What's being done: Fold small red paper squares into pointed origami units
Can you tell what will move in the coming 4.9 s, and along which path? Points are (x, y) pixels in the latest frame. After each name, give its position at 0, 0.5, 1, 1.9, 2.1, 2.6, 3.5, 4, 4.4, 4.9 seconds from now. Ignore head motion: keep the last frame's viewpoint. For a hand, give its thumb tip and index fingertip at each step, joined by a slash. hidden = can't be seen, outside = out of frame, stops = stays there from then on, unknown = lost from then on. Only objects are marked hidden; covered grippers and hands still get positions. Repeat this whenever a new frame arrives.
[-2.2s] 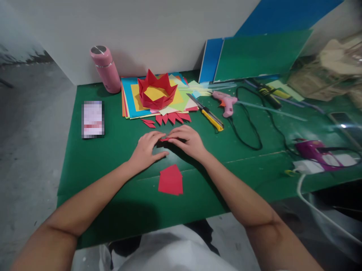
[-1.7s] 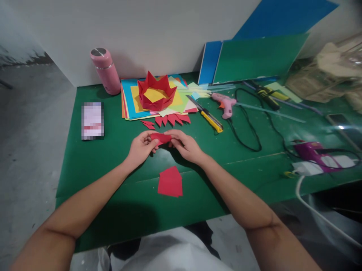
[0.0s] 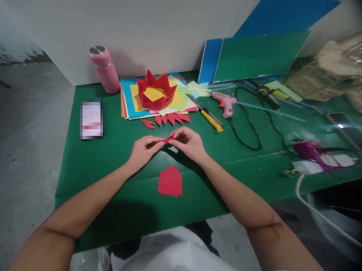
small folded red paper square: (166, 141) (166, 143) (166, 144) (167, 139) (168, 140) (170, 141) (162, 144) (164, 141) (171, 133) (167, 138)
left hand: (164, 143)/(165, 141) (164, 143)/(163, 143) (164, 144)/(163, 142) (162, 142)/(167, 140) (164, 143)/(167, 141) (165, 144)/(169, 143) (166, 148)/(163, 136) (164, 145)/(160, 134) (158, 138)/(151, 129) (162, 138)/(159, 136)
right hand: (168, 141)/(174, 139) (168, 141)/(168, 133) (168, 140)/(169, 139) (166, 145)/(167, 142) (165, 146)/(165, 145) (166, 146)/(168, 146) (165, 143)/(170, 144) (167, 141)/(170, 141) (174, 132)/(178, 133) (171, 137)/(175, 137)

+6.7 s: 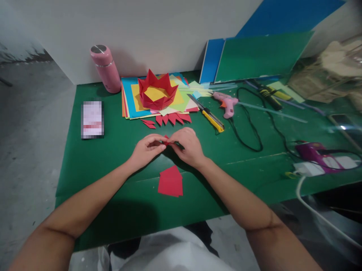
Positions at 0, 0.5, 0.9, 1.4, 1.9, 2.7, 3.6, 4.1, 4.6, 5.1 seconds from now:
right hand: (169, 142)/(166, 143) (169, 144)/(162, 142) (166, 144)/(163, 143) (166, 143)/(167, 142) (169, 141)/(168, 143) (169, 144)/(164, 147) (166, 145)/(166, 143) (166, 144)/(169, 143) (166, 144)/(175, 141) (164, 144)/(165, 141)

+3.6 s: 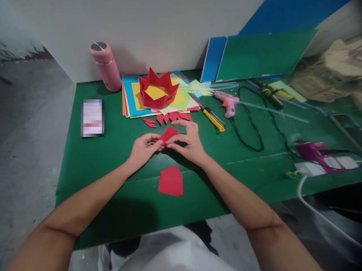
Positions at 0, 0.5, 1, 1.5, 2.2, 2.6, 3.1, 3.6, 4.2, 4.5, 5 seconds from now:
small folded red paper square: (168, 135) (168, 136) (168, 137) (170, 137) (172, 138) (172, 137) (173, 139) (172, 140) (172, 143) (171, 146) (171, 148)
right hand: (167, 144)/(166, 142) (166, 143)/(170, 142) (167, 143)/(176, 140) (165, 143)/(166, 140) (165, 144)/(167, 144) (165, 142)/(167, 142) (165, 143)/(166, 142) (165, 143)/(166, 145) (163, 145)/(167, 149) (163, 149)/(168, 150) (168, 139)/(171, 141)

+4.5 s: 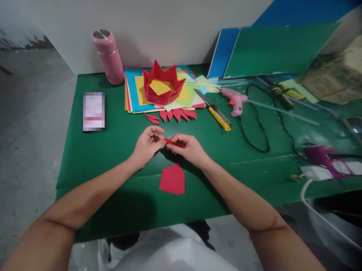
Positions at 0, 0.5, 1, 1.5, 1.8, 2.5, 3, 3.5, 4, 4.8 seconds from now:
small folded red paper square: (174, 143) (174, 146) (172, 146) (171, 147) (169, 147) (168, 148) (167, 150) stops
left hand: (166, 141)/(162, 132) (168, 142)/(161, 134) (168, 141)/(161, 135) (169, 140)/(164, 138) (169, 140)/(166, 137) (169, 140)/(165, 136) (168, 140)/(163, 136) (167, 139)/(168, 136) (168, 140)/(167, 142) (169, 142)/(165, 145)
right hand: (166, 146)/(170, 147) (172, 137)/(175, 139) (171, 138)/(173, 136) (171, 139)/(172, 137) (170, 141)/(169, 140) (169, 142)/(173, 138) (168, 143)/(172, 138) stops

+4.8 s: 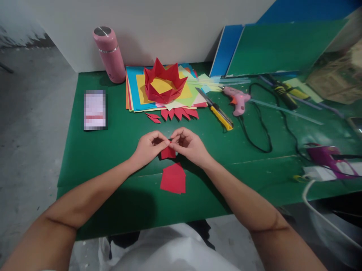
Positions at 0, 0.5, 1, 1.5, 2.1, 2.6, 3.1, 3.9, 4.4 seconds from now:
small folded red paper square: (168, 151) (171, 147) (170, 146) (169, 148) (168, 148) (168, 148) (168, 148) (175, 147) (176, 145)
left hand: (170, 141)/(166, 144) (171, 140)/(166, 137) (170, 140)/(169, 138) (171, 142)/(170, 139) (171, 145)/(164, 137) (171, 144)/(161, 136) (169, 142)/(162, 136) (169, 143)/(172, 143) (171, 147)/(171, 146)
right hand: (169, 145)/(172, 138) (171, 140)/(175, 134) (172, 138)/(174, 135) (171, 140)/(175, 134) (170, 140)/(172, 141) (172, 136)/(173, 143) (170, 140)/(170, 140) (174, 138)/(166, 136) (174, 137)/(170, 132)

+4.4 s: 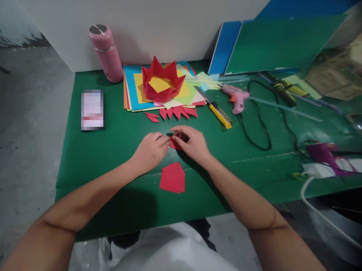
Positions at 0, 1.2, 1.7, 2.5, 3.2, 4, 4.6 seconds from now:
right hand: (173, 137)/(169, 131) (173, 137)/(175, 140) (173, 138)/(172, 139) (175, 140)/(171, 142) (176, 140)/(171, 142) (182, 139)/(173, 142) (192, 130)/(182, 133)

